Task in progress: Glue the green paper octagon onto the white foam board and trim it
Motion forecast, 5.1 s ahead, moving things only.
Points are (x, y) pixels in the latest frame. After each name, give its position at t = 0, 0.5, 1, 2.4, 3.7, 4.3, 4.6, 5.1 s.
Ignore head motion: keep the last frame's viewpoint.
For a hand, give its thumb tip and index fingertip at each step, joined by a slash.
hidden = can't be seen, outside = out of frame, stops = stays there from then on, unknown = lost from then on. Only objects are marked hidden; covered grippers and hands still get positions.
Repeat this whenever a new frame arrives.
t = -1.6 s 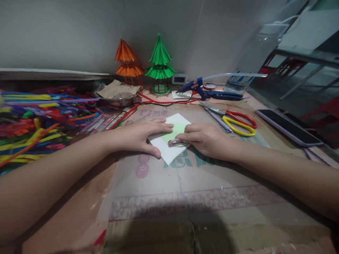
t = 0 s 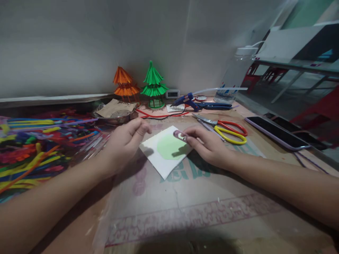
pink thread snips: (181, 136) (175, 146) (178, 157) (169, 153) (171, 153) (186, 127) (182, 135) (181, 134)
light green paper octagon: (172, 147) (173, 151) (172, 147) (172, 147) (172, 147) (173, 149) (169, 154) (171, 155)
left hand: (148, 126)/(147, 137) (165, 167)/(170, 142) (166, 171)/(170, 144) (167, 172)/(170, 145) (166, 171)/(170, 144) (164, 169)/(170, 145) (166, 170)/(169, 148) (176, 172)/(172, 154)
right hand: (186, 138)/(180, 138) (181, 144)/(175, 145) (184, 152)/(178, 155) (178, 153)/(166, 153) (178, 152)/(169, 151) (188, 130)/(183, 127) (184, 135)/(179, 134) (183, 137)/(178, 135)

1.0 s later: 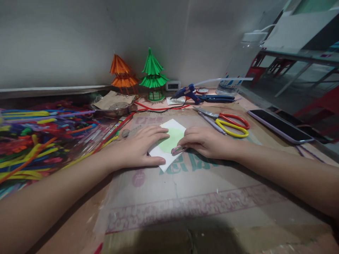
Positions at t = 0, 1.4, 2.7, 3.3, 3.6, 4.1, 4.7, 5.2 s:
pink thread snips: (178, 150) (169, 146) (171, 146) (186, 120) (182, 128) (180, 127) (180, 128) (183, 122)
left hand: (165, 163)/(169, 138) (166, 164)/(170, 138) (165, 163)/(169, 137) (164, 162)/(170, 138) (166, 163)/(169, 141) (175, 165)/(171, 147) (170, 157)/(169, 150) (171, 160)/(169, 150)
right hand: (184, 144)/(178, 148) (178, 145)/(166, 146) (178, 145)/(168, 144) (189, 123)/(183, 120) (184, 128)/(179, 127) (183, 130)/(178, 127) (182, 130)/(177, 129) (188, 124)/(182, 120)

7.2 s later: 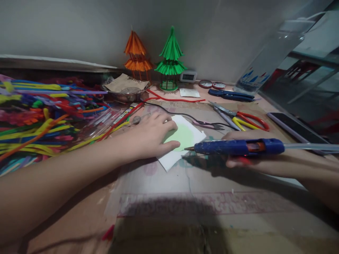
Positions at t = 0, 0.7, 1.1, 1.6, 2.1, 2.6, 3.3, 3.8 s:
blue hot glue gun: (236, 147) (221, 152) (218, 153) (218, 154) (218, 153) (218, 153) (220, 153) hidden
left hand: (178, 144)/(174, 131) (178, 143)/(174, 132) (178, 143)/(174, 132) (178, 144)/(174, 132) (178, 144)/(174, 132) (178, 144)/(173, 133) (173, 139)/(163, 142) (162, 141)/(157, 146)
right hand: (220, 163)/(224, 158) (210, 165)/(219, 162) (207, 166)/(215, 163) (205, 167)/(212, 162) (206, 168)/(213, 162) (207, 166)/(216, 163) (209, 165)/(218, 161) unknown

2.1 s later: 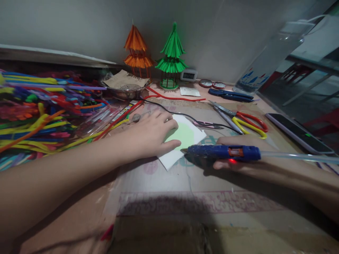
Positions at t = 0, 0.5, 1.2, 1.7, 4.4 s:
blue hot glue gun: (222, 152) (222, 153) (226, 153) hidden (241, 131)
left hand: (178, 142)/(174, 131) (178, 142)/(173, 132) (174, 138)/(164, 140) (163, 139)/(158, 144) (179, 138)/(178, 128)

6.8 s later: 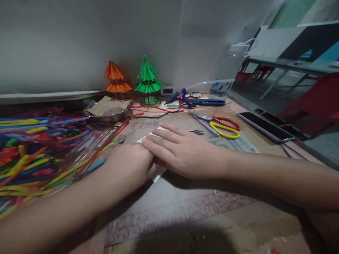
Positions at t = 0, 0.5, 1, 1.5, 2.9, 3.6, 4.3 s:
left hand: (163, 158)/(158, 152) (158, 147)/(160, 143) (161, 156)/(167, 150) (165, 167)/(174, 158) (194, 178)/(202, 158) (166, 153)/(172, 153) (165, 156)/(173, 155)
right hand: (157, 159)/(142, 143) (183, 144)/(174, 133) (185, 145)/(178, 137) (185, 145)/(178, 138) (164, 169)/(159, 165) (178, 157)/(170, 159) (177, 161)/(171, 166)

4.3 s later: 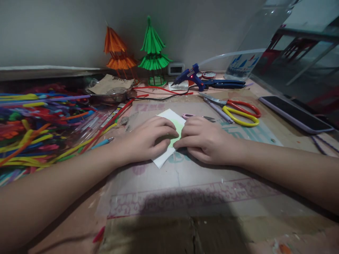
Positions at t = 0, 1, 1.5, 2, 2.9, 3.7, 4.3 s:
left hand: (169, 140)/(178, 139) (169, 148)/(175, 144) (167, 144)/(173, 139) (167, 144)/(173, 141) (169, 150)/(176, 149) (170, 150)/(174, 147) (169, 160)/(176, 149)
right hand: (182, 146)/(175, 150) (188, 137)/(181, 143) (180, 145)/(173, 149) (184, 141)/(181, 146) (186, 143)/(178, 145) (187, 147)/(175, 145) (185, 146)/(177, 146)

